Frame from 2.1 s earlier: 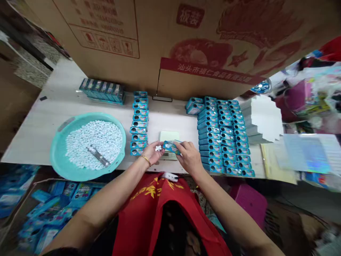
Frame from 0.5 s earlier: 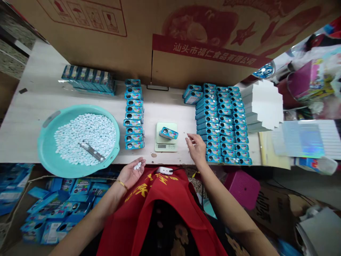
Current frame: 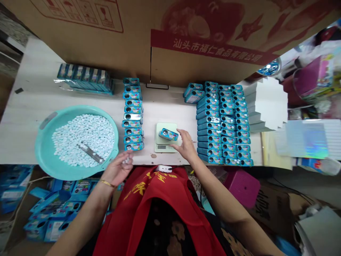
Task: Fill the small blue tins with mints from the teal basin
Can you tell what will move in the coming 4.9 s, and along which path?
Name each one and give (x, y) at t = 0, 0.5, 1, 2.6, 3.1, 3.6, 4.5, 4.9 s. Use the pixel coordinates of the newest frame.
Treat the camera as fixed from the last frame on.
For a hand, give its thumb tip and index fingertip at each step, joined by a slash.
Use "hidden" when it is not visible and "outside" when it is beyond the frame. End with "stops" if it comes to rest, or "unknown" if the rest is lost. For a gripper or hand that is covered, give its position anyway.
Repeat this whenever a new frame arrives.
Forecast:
small blue tin: (168, 134) (167, 135) (163, 106) (167, 134) (166, 135) (164, 134) (169, 130) (147, 90)
handful of white mints: (127, 161) hidden hidden (80, 148) (84, 148) (89, 148) (149, 143) (134, 156)
left hand: (128, 156)/(130, 151) (99, 140)/(99, 139) (101, 142)/(101, 141) (78, 143)/(79, 145) unknown
right hand: (172, 145)/(176, 130) (170, 141)/(169, 131) (166, 110)/(165, 103) (173, 140)/(175, 126) (168, 140)/(166, 130) (166, 139)/(164, 128) (169, 133)/(169, 122) (150, 92)/(148, 84)

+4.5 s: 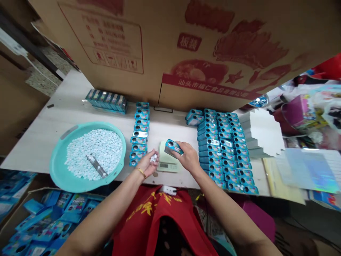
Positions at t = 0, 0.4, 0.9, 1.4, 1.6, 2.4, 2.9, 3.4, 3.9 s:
small blue tin: (174, 148) (156, 112) stops
small blue tin: (196, 119) (196, 119) (195, 118) (169, 151) (176, 152) stops
handful of white mints: (154, 159) (139, 170) (142, 169) (143, 173) (146, 175) (150, 184) (150, 183) (148, 182) (146, 181)
left hand: (155, 150)/(157, 153) (143, 162)/(142, 161) (146, 163)/(145, 162) (145, 166)/(147, 166) (148, 168)/(150, 166) (154, 177)/(156, 175) (154, 176)/(159, 175) (151, 176)/(156, 174) (149, 175)/(152, 173)
right hand: (174, 150)/(174, 141) (158, 114)/(157, 107) (195, 121)/(194, 118) (174, 153)/(174, 155) (164, 166)/(162, 163) (156, 186)/(152, 181) (177, 155)/(173, 151) (185, 154)/(181, 152) (188, 156)/(185, 153)

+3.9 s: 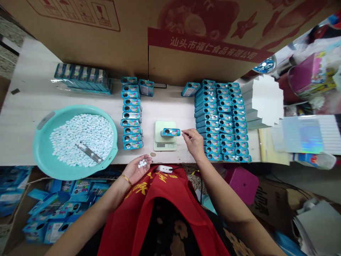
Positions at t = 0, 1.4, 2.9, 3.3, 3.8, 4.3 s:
small blue tin: (170, 132) (170, 132) (168, 139) (167, 140) (169, 138) (168, 135)
handful of white mints: (142, 164) (144, 163) (155, 144) (154, 143) (151, 144) (147, 155)
left hand: (145, 157)/(147, 156) (147, 159)/(150, 154) (156, 137)/(159, 136) (156, 137)/(159, 136) (153, 138)/(156, 137) (147, 150)/(151, 148)
right hand: (184, 134)/(181, 132) (180, 140)/(182, 131) (173, 144)/(168, 136) (173, 145)/(168, 135) (173, 143)/(170, 133) (172, 138)/(174, 127)

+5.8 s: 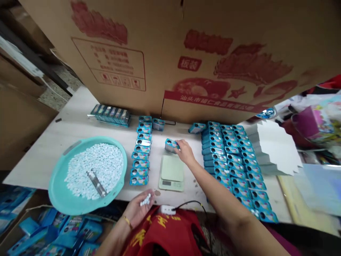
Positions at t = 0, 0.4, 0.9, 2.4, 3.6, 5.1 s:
small blue tin: (172, 145) (158, 129) stops
small blue tin: (197, 128) (197, 128) (195, 131) (178, 172) (180, 177) (160, 134)
handful of white mints: (145, 201) (143, 203) (145, 202) (156, 216) (165, 178) (145, 203)
left hand: (148, 196)/(150, 190) (146, 198)/(146, 192) (148, 198)/(149, 192) (159, 213)/(163, 204) (164, 170)/(168, 170) (148, 194)/(151, 192)
right hand: (175, 149)/(174, 142) (163, 133)/(162, 126) (198, 134)/(197, 127) (158, 212)/(154, 206) (180, 185)/(171, 176) (197, 174)/(199, 164)

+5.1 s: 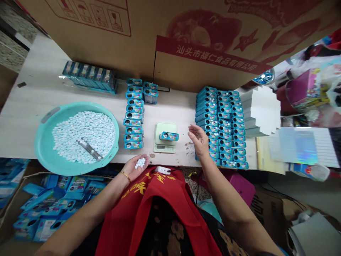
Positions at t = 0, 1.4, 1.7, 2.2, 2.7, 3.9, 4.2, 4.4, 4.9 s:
small blue tin: (213, 161) (207, 158) (194, 157) (168, 134) stops
handful of white mints: (140, 163) hidden (143, 162) (150, 166) (166, 175) (154, 160) (151, 163) (148, 169) (145, 173)
right hand: (189, 134)/(191, 126) (211, 165)/(209, 160) (200, 161)/(197, 159) (161, 154)/(158, 148) (170, 170)/(166, 170) (168, 133)/(163, 133) (176, 132)/(171, 132) (184, 144)/(180, 142) (180, 143)/(183, 131)

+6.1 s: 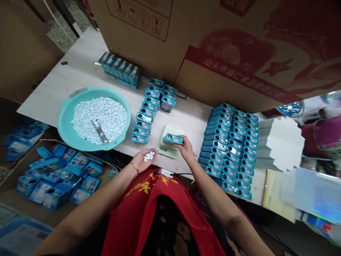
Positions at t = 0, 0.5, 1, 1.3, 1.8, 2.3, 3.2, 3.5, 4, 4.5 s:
small blue tin: (173, 139) (173, 140) (173, 140) (173, 140) (174, 139) (166, 107) stops
small blue tin: (212, 173) (212, 173) (212, 173) (212, 173) (212, 173) (200, 163) (179, 145) (176, 140) stops
handful of white mints: (149, 156) (150, 168) (150, 172) (150, 171) (151, 166) (144, 166) (144, 163) (143, 165) (148, 171) (155, 166)
left hand: (151, 150)/(154, 148) (152, 161)/(155, 161) (154, 165)/(156, 165) (155, 165)/(157, 164) (154, 160)/(156, 162) (147, 159)/(150, 159) (148, 158)/(150, 157) (146, 160)/(149, 158) (152, 167)/(156, 162) (159, 164)/(162, 158)
right hand: (177, 143)/(178, 136) (155, 169)/(152, 164) (155, 173)/(154, 170) (156, 172)/(155, 171) (177, 147)/(179, 137) (175, 112)/(172, 107) (186, 153)/(182, 150) (166, 150)/(163, 145) (152, 170)/(150, 165) (161, 164)/(156, 163)

